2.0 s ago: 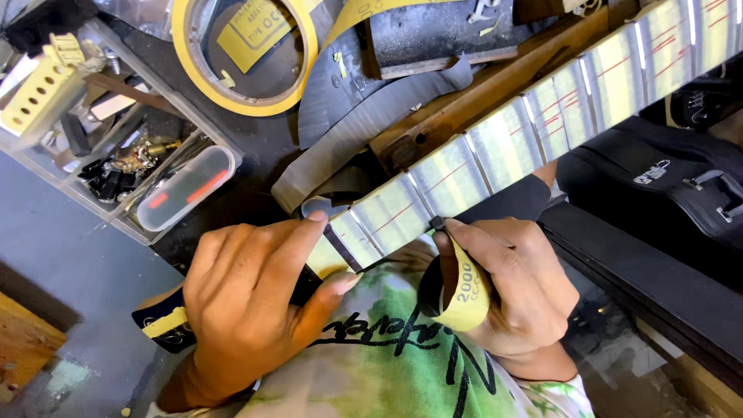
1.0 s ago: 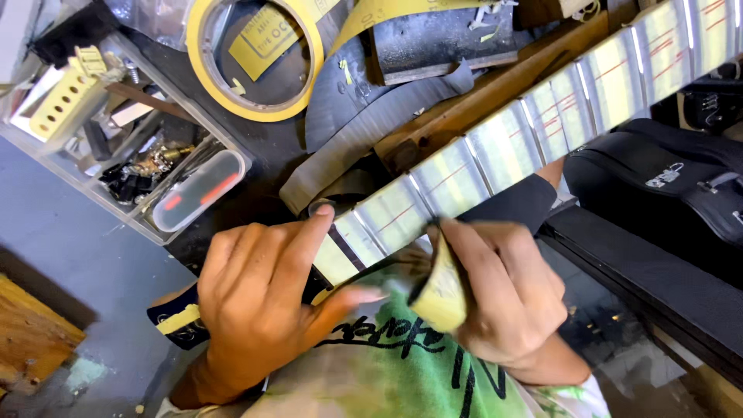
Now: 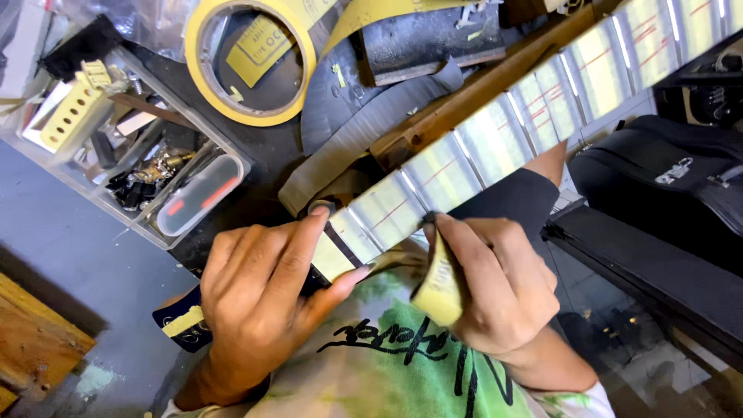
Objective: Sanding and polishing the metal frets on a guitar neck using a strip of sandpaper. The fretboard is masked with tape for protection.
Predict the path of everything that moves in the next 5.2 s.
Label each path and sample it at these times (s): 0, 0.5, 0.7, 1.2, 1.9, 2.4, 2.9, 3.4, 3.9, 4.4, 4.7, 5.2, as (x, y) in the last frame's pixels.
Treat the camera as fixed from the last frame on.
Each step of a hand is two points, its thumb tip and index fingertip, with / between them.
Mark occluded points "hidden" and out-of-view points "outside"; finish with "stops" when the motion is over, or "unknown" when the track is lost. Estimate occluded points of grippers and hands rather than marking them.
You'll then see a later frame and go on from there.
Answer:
yellow 2000-grit sandpaper strip: (441, 282) (387, 225) (423, 271) (463, 301) (434, 285) (368, 212) (437, 287) (447, 276) (447, 275) (400, 222) (390, 214) (436, 286)
right hand: (429, 255)/(441, 218) (386, 169)/(399, 151) (426, 229)/(434, 199) (423, 250)/(436, 239) (423, 257)/(438, 216) (381, 169)/(385, 154) (424, 265)/(443, 232) (426, 251)/(442, 222) (407, 253)/(438, 212) (386, 181)/(403, 147) (380, 184)/(401, 148) (418, 264)/(444, 215)

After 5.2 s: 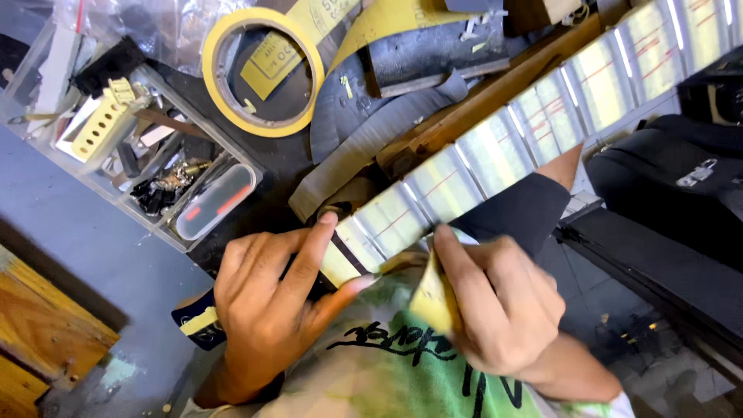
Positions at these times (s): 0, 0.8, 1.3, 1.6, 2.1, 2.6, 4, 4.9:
yellow 2000-grit sandpaper strip: (434, 296) (491, 369) (486, 416) (465, 409) outside (416, 321) (367, 305) (360, 295)
left hand: (368, 280)/(331, 220) (411, 374)/(391, 345) (418, 395)/(424, 383) (414, 387)/(411, 375) outside/(372, 386) (341, 293)/(323, 245) (337, 299)/(322, 245) (336, 291)/(319, 244)
right hand: (417, 275)/(444, 228) (438, 345)/(446, 328) (428, 397)/(435, 364) (417, 393)/(418, 363) (402, 396)/(394, 367) (378, 283)/(398, 258) (344, 275)/(369, 245) (345, 267)/(364, 227)

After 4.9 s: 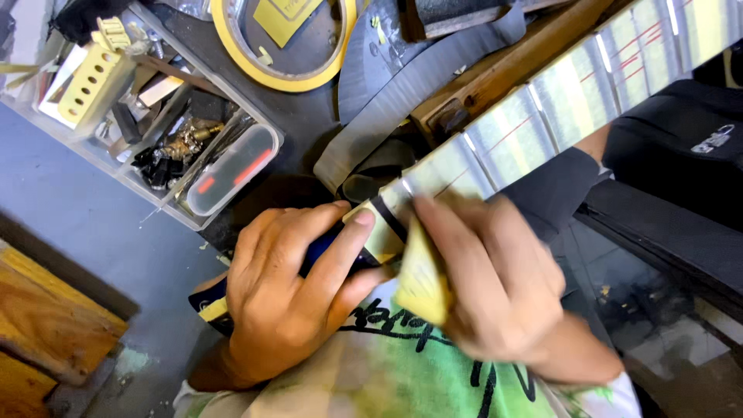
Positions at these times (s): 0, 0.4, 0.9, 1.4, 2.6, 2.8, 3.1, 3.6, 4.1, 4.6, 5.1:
yellow 2000-grit sandpaper strip: (423, 274) (455, 310) (480, 302) (424, 267) (451, 302) (398, 252) (470, 304) (402, 243) (450, 302) (410, 254) (468, 303)
left hand: (386, 270)/(366, 218) (387, 275)/(367, 220) (389, 273)/(368, 221) (382, 281)/(367, 222) (390, 277)/(368, 221) (367, 276)/(365, 216) (386, 271)/(366, 218) (367, 280)/(363, 219) (388, 274)/(368, 221) (373, 284)/(365, 217) (391, 269)/(368, 219)
right hand: (404, 242)/(422, 196) (426, 274)/(447, 239) (436, 281)/(465, 228) (398, 230)/(427, 188) (429, 263)/(440, 227) (391, 203)/(404, 163) (427, 273)/(461, 228) (399, 203)/(401, 163) (437, 275)/(440, 222) (395, 225)/(407, 169) (425, 259)/(440, 227)

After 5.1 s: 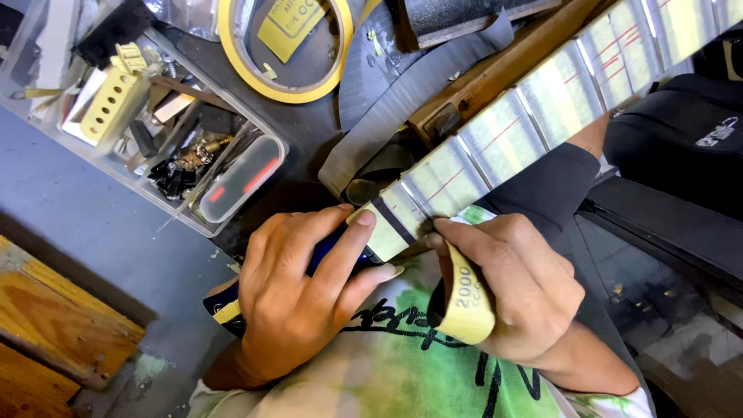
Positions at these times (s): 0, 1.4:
yellow 2000-grit sandpaper strip: (467, 296) (397, 256)
left hand: (392, 266)/(369, 219) (374, 266)/(365, 211)
right hand: (424, 255)/(437, 224) (408, 231)/(404, 184)

